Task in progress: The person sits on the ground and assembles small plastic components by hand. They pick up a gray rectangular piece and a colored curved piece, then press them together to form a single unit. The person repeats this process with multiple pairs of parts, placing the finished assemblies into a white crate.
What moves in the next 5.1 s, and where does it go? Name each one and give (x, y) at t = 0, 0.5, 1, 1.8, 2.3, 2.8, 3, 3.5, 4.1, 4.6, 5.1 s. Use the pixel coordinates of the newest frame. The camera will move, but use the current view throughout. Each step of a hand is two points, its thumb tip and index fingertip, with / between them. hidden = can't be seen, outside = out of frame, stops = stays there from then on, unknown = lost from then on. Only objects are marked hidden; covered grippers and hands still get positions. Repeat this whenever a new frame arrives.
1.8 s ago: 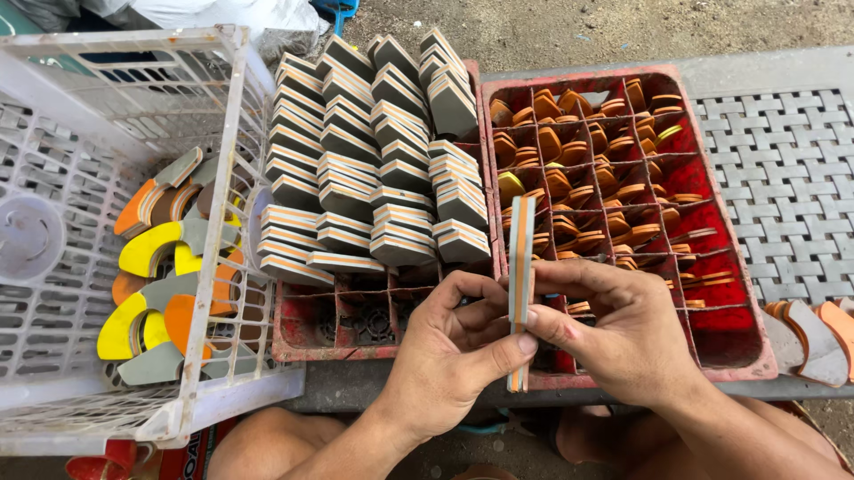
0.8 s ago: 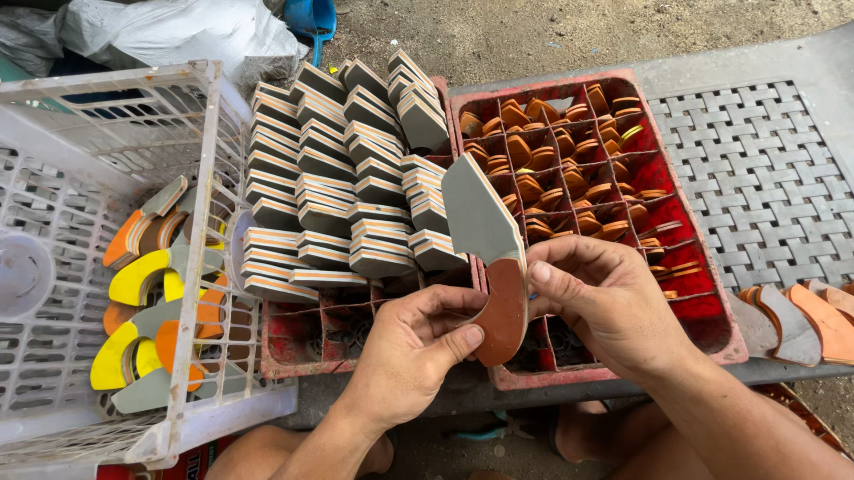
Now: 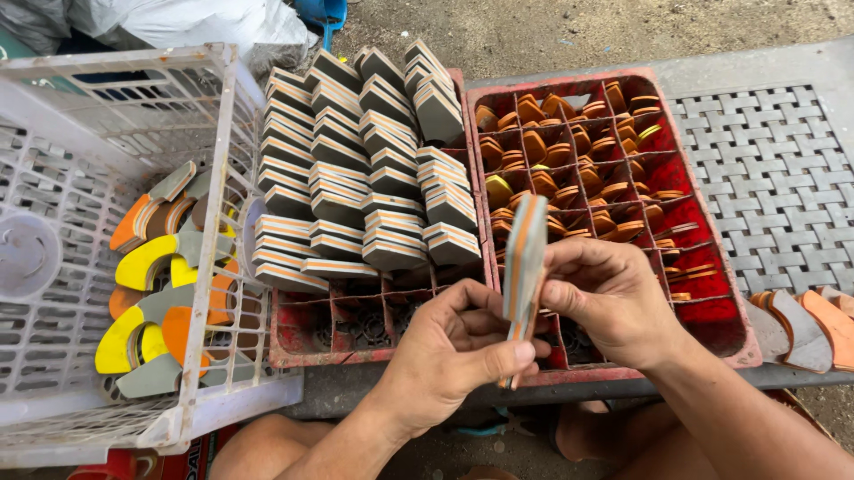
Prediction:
gray layered piece with orange stripe: (523, 280) (525, 261) (518, 308) (535, 299) (557, 241) (680, 227) (682, 206) (643, 200) (651, 212) (528, 266) (591, 225)
brown curved piece: hidden hidden hidden hidden hidden hidden hidden hidden (533, 291) (505, 327) (460, 313)
left hand: (518, 346)/(507, 319) (516, 323)/(498, 297) (474, 285)/(525, 326) (499, 285)/(538, 325) (512, 248)/(525, 268) (525, 307)/(539, 306) (532, 307)/(536, 308) (537, 304)/(531, 314) (529, 301)/(511, 297) (511, 253)/(516, 262) (480, 287)/(454, 262)
right hand: (543, 288)/(529, 263) (518, 286)/(511, 263) (592, 295)/(511, 270) (608, 234)/(521, 273) (539, 283)/(524, 238) (671, 238)/(663, 194) (660, 234)/(651, 200) (625, 231)/(617, 201) (638, 241)/(630, 213) (540, 285)/(534, 250) (568, 259)/(554, 238)

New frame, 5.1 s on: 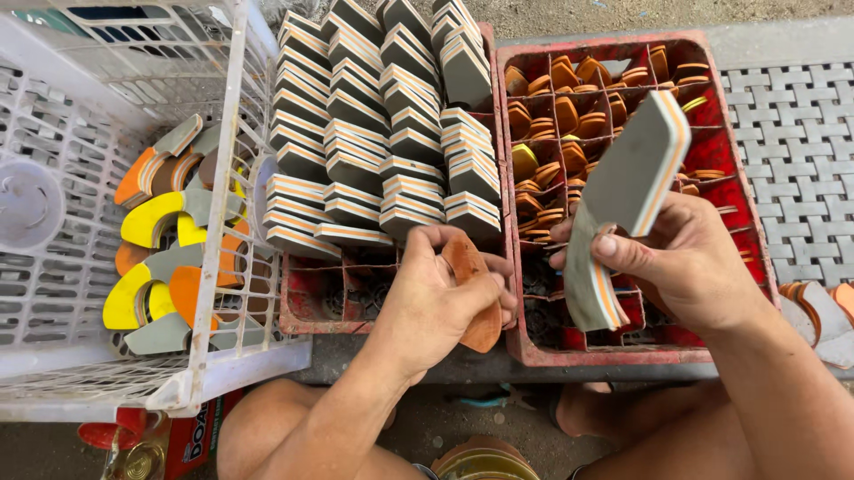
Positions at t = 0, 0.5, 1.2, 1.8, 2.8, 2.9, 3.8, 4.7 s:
gray layered piece with orange stripe: (623, 207) (658, 202) (587, 226) (577, 224) (626, 222) (647, 227) (600, 193) (568, 191)
brown curved piece: (474, 293) (484, 259) (533, 277) (533, 277) (552, 275) (563, 288) (553, 262) (545, 268)
left hand: (497, 267)/(471, 239) (492, 276)/(501, 235) (556, 283)/(534, 228) (561, 288)/(542, 231) (551, 291)/(553, 268) (558, 303)/(566, 286) (575, 320)/(541, 250) (569, 304)/(554, 243)
right hand: (596, 243)/(580, 219) (629, 248)/(594, 217) (555, 258)/(552, 241) (549, 268)/(544, 249) (574, 261)/(565, 235) (592, 271)/(574, 228) (577, 269)/(550, 238) (573, 262)/(539, 238)

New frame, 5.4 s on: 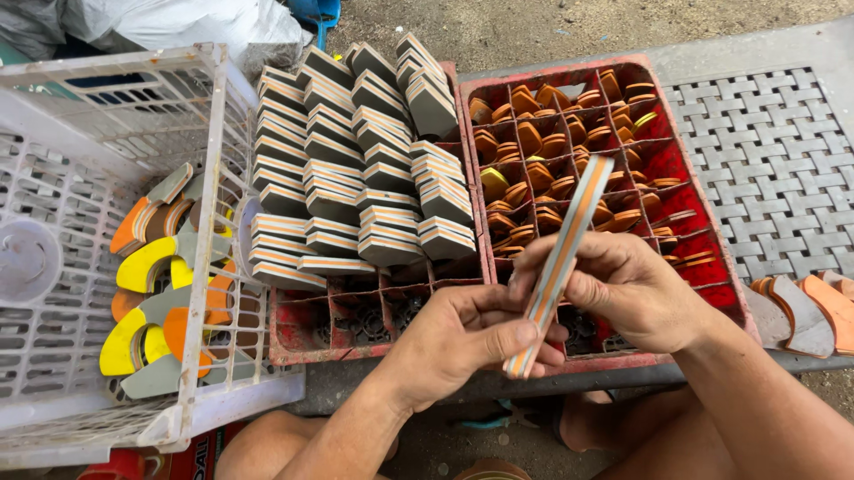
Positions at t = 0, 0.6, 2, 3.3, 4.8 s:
gray layered piece with orange stripe: (560, 264) (540, 238) (533, 261) (527, 238) (513, 237)
brown curved piece: hidden hidden hidden (507, 315) (514, 284)
brown curved piece: (527, 320) (508, 294) (511, 320) hidden hidden
left hand: (529, 328)/(549, 312) (522, 300)/(528, 296) (528, 322)/(536, 314) (440, 288)/(514, 296) (514, 307)/(491, 287)
right hand: (560, 279)/(523, 264) (512, 269)/(508, 253) (629, 231)/(510, 224) (528, 282)/(491, 235) (534, 270)/(516, 246)

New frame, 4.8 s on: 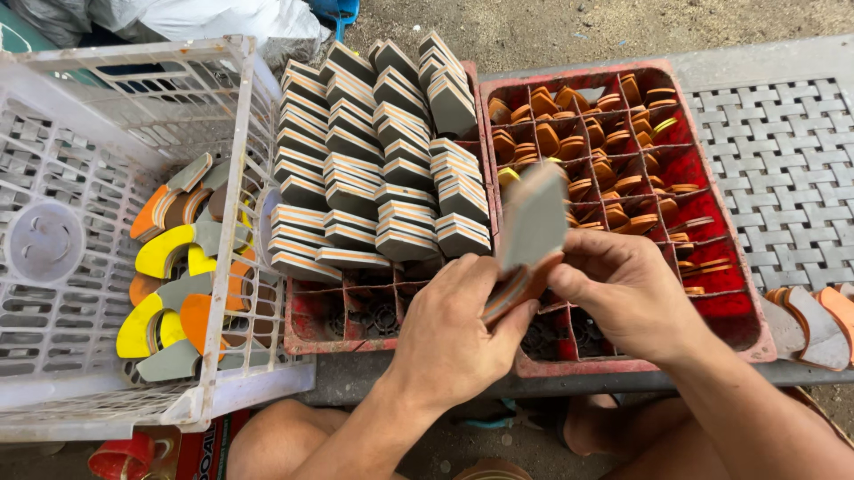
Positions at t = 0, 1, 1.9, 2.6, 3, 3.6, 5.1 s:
gray layered piece with orange stripe: (531, 237) (587, 252) (533, 290) (554, 314) (556, 264) (72, 312) (161, 317)
brown curved piece: (531, 284) (578, 330) (541, 337) (524, 341) (514, 343) (95, 367) (185, 348)
brown curved piece: hidden (539, 299) hidden hidden (488, 336) hidden hidden
left hand: (532, 306)/(509, 285) (556, 322)/(563, 309) (500, 268)/(560, 312) (546, 317)/(554, 357) (460, 284)/(518, 309) (66, 345)/(56, 354) (316, 282)/(291, 260)
right hand: (551, 271)/(532, 247) (585, 275)/(535, 230) (538, 325)/(516, 277) (611, 258)/(534, 260) (636, 219)/(560, 213) (621, 196)/(631, 209) (581, 254)/(602, 254)

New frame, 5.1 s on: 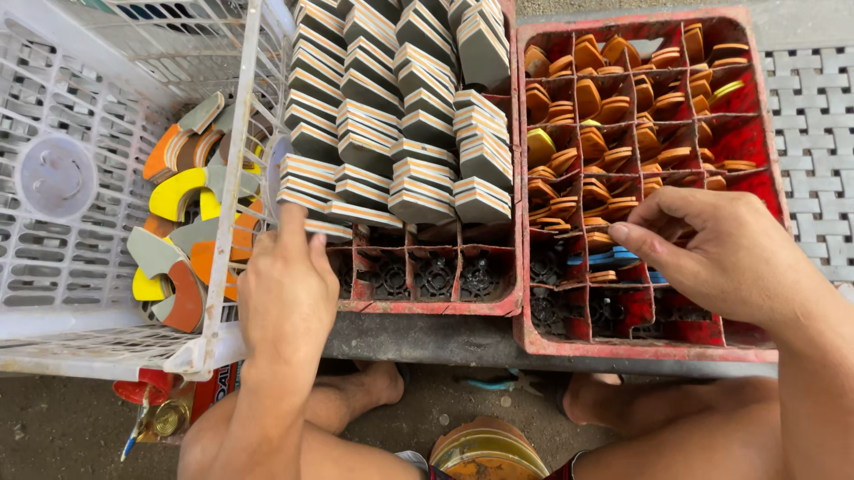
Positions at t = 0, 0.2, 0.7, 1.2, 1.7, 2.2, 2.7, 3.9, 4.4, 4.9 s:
gray layered piece with orange stripe: (324, 231) (323, 233) (463, 299) (608, 235) (539, 251) (557, 263) (563, 264) (525, 238) stops
blue curved piece: (600, 259) (600, 259) (600, 259) (600, 259) (600, 259) (605, 254) (616, 244) (554, 298) (545, 300) (544, 299)
left hand: (321, 235)/(295, 210) (293, 242)/(294, 225) (364, 308)/(420, 250) (578, 326)/(570, 311) (533, 298)/(541, 262) (544, 316)/(546, 268) (545, 319)/(550, 270) (527, 287)/(531, 243) stops
right hand: (612, 232)/(636, 233) (622, 231)/(638, 229) (615, 345)/(577, 262) (632, 256)/(615, 209) (637, 236)/(634, 222) (632, 243)/(635, 238) (660, 239)/(650, 228) (555, 276)/(556, 221) (552, 283)/(548, 236) (551, 278)/(551, 235)

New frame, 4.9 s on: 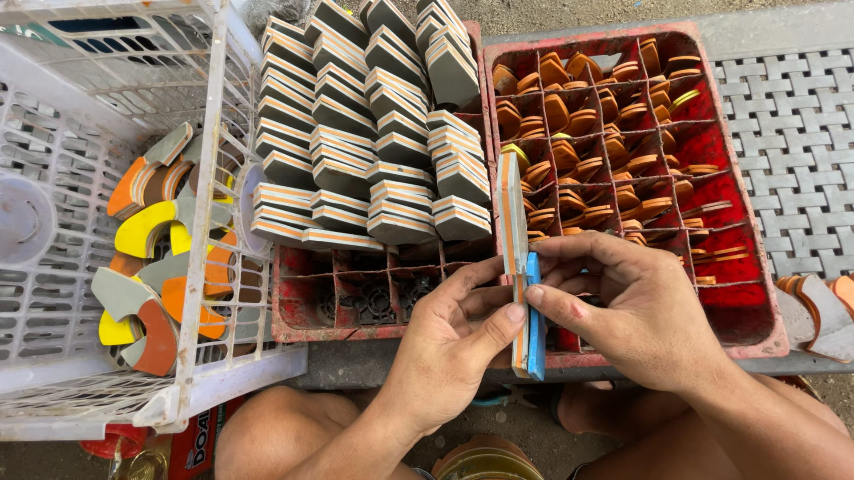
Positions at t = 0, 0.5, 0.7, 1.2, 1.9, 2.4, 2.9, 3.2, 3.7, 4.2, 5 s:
gray layered piece with orange stripe: (514, 260) (515, 258) (514, 258) (504, 256) (501, 254) (477, 239) (486, 241) (485, 243) (486, 249) (547, 237) (537, 240)
blue curved piece: (535, 317) (532, 315) (533, 316) (526, 310) (526, 312) (516, 315) (522, 308) (519, 311) (518, 320) (539, 315) (532, 305)
left hand: (516, 306)/(519, 262) (518, 306)/(518, 260) (520, 308)/(520, 260) (519, 318)/(507, 256) (521, 315)/(511, 257) (497, 298)/(505, 257) (503, 305)/(503, 261) (504, 303)/(507, 265) (505, 318)/(506, 263) (525, 333)/(530, 307) (524, 336)/(513, 296)
right hand: (540, 295)/(536, 252) (537, 290)/(534, 247) (534, 291)/(532, 247) (532, 395)/(526, 234) (527, 388)/(527, 243) (546, 420)/(519, 234) (524, 394)/(517, 229) (514, 397)/(512, 230) (532, 407)/(519, 240) (567, 293)/(565, 253) (569, 304)/(566, 246)

